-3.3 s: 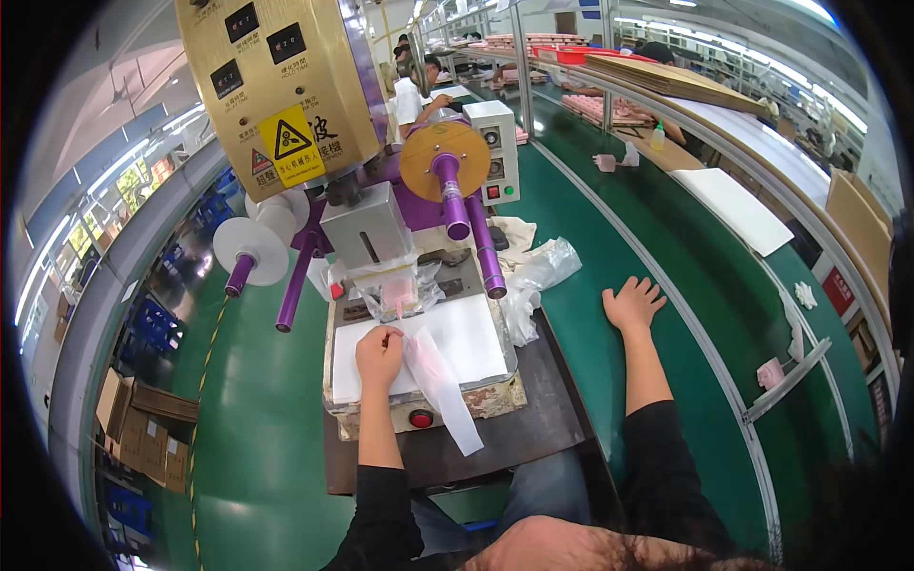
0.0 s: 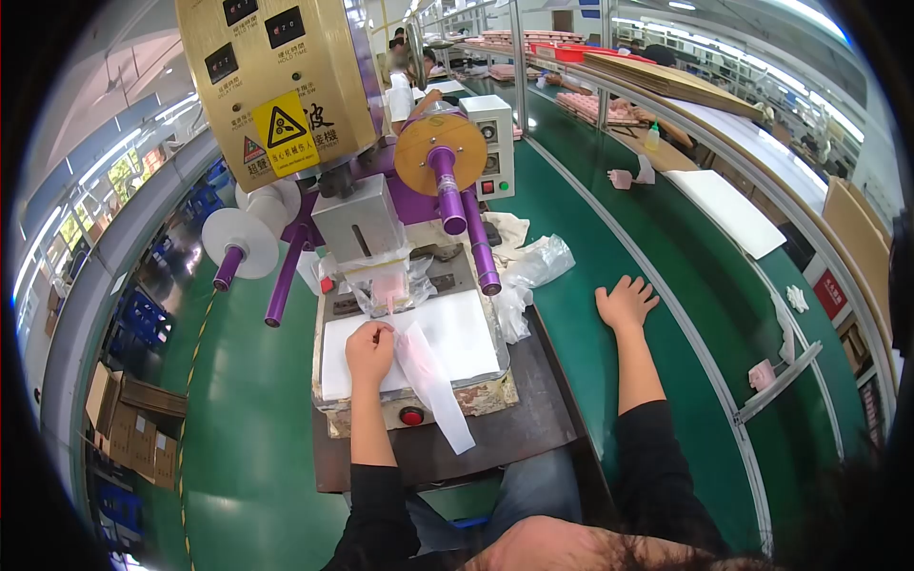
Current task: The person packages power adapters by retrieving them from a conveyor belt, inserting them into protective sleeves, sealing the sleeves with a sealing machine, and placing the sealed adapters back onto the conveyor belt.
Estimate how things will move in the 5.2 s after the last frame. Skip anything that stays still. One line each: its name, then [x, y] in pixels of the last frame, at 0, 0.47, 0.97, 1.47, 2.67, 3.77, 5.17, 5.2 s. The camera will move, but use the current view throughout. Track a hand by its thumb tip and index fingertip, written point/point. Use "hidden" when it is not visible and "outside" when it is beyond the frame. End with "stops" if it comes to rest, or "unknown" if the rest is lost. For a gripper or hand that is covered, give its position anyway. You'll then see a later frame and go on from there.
pink power adapter with sleeved cable: [388, 288] [388, 288] [388, 288] [388, 288] [388, 288] [384, 290] [327, 492] [326, 491]
pink power adapter with sleeved cable: [761, 375] [761, 375] [761, 375] [761, 375] [761, 375] [800, 344] [377, 285] [377, 285]

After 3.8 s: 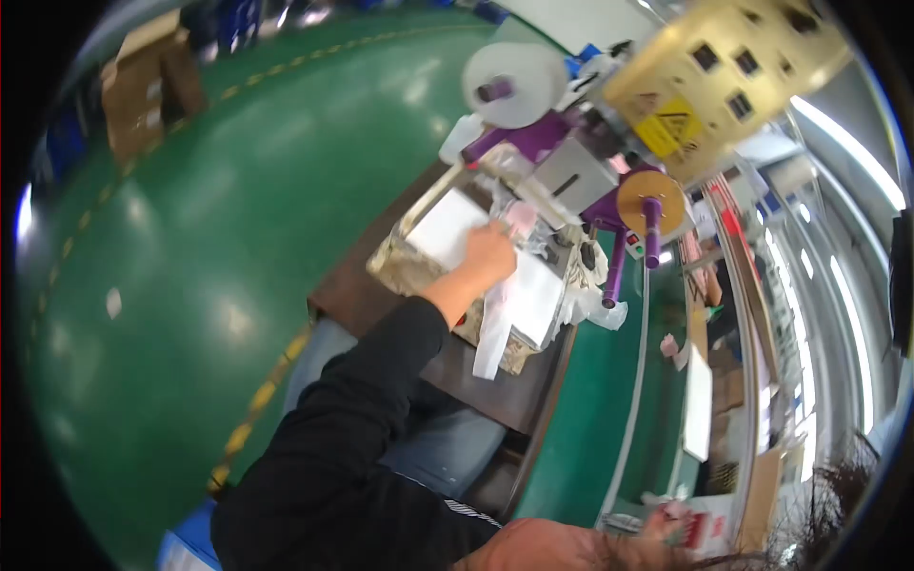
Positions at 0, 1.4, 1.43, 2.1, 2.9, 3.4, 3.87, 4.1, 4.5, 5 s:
pink power adapter with sleeved cable: [520, 220] [342, 331] [340, 329] [374, 282] [632, 507] outside stops
pink power adapter with sleeved cable: [674, 511] [519, 212] [519, 212] [519, 225] [519, 225] [519, 225] [519, 225] [519, 225] [518, 225] [463, 255]
pink power adapter with sleeved cable: [668, 345] [668, 345] [668, 345] [668, 345] [668, 345] [668, 345] [667, 382] [662, 389] [687, 437] [575, 355]
left hand: [505, 253]/[500, 249] [330, 288]/[339, 251] [325, 287]/[335, 250] [372, 243]/[378, 216] [512, 489]/[540, 489] [518, 339]/[516, 339] [506, 279]/[506, 266] [500, 277]/[505, 262] [496, 264]/[496, 255] [442, 259]/[446, 201]
right hand: [685, 511]/[684, 501] [504, 213]/[526, 213] [504, 213]/[527, 212] [544, 342]/[559, 346] [620, 545]/[659, 535] outside [668, 390]/[682, 378] [665, 387]/[668, 392] [686, 439]/[692, 434] [583, 369]/[579, 344]

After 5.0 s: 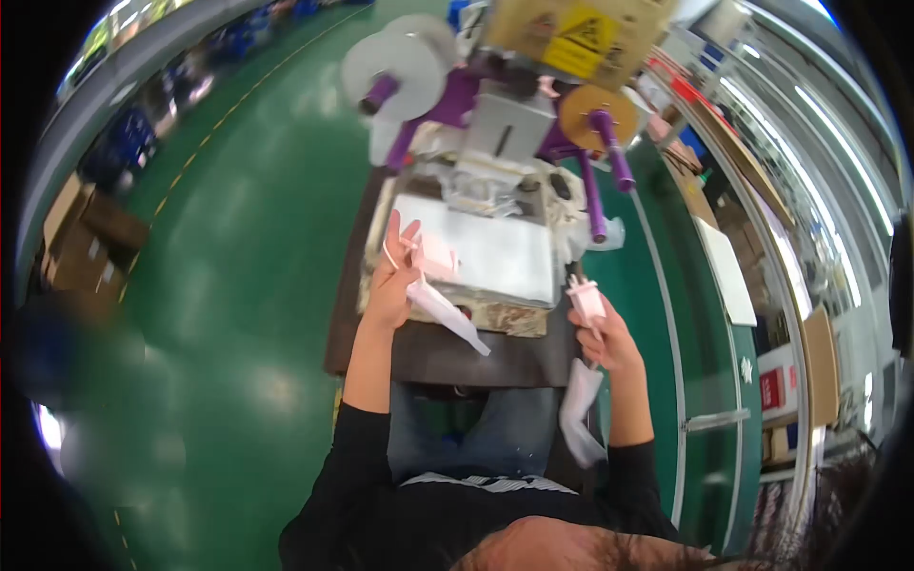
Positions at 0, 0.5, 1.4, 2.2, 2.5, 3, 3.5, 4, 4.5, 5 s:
pink power adapter with sleeved cable: [436, 258] [372, 332] [367, 326] [570, 398] [717, 500] [719, 529] stops
pink power adapter with sleeved cable: [587, 301] [480, 186] stops
left hand: [417, 277]/[393, 218] [362, 320]/[346, 282] [354, 311]/[349, 277] [539, 425]/[557, 374] [547, 370]/[563, 358] [476, 225]/[464, 226] [453, 214]/[440, 219] [444, 209]/[440, 219] stops
right hand: [600, 315]/[587, 288] [467, 191]/[491, 169] [541, 311]/[556, 297] [568, 395]/[542, 359] [719, 495]/[714, 491] [717, 383]/[727, 371] [683, 351]/[693, 333] [698, 372]/[704, 363] [697, 379]/[700, 373] [705, 380]/[704, 378]

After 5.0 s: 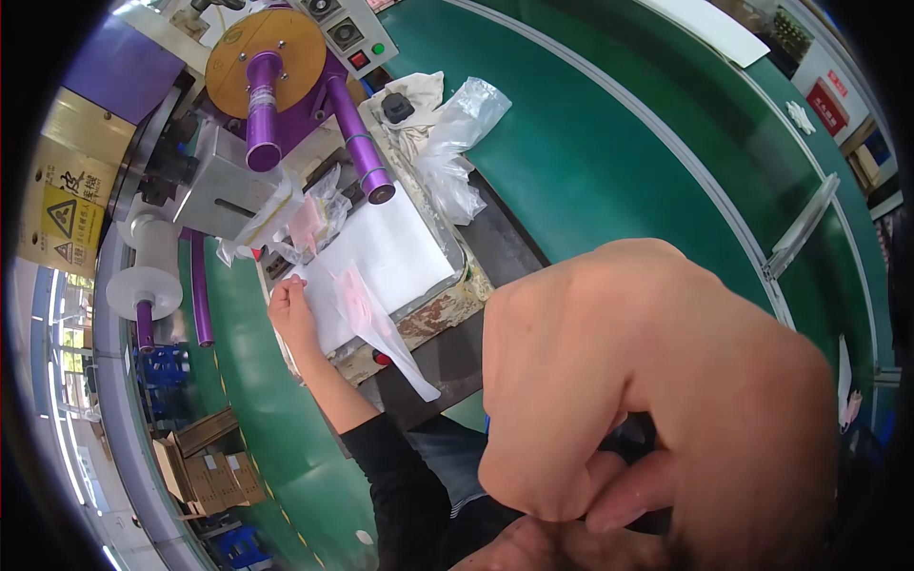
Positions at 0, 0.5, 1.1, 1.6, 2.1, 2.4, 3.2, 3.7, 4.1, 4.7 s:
right hand: [619, 510]/[619, 499] [634, 521]/[639, 507] [621, 522]/[627, 502] [584, 513]/[598, 486] [582, 512]/[602, 479] [580, 496]/[624, 449] outside outside outside outside

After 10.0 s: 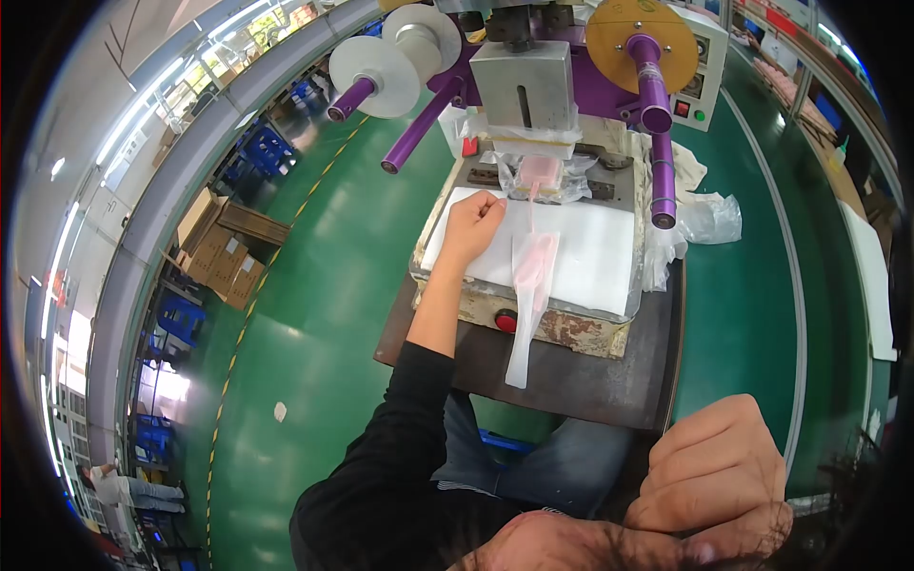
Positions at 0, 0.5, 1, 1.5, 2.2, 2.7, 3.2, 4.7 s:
right hand: [638, 555]/[663, 536] [640, 554]/[677, 535] [649, 551]/[702, 532] [667, 552]/[703, 526] [680, 570]/[690, 540] [727, 570]/[672, 555] outside/[699, 542] outside

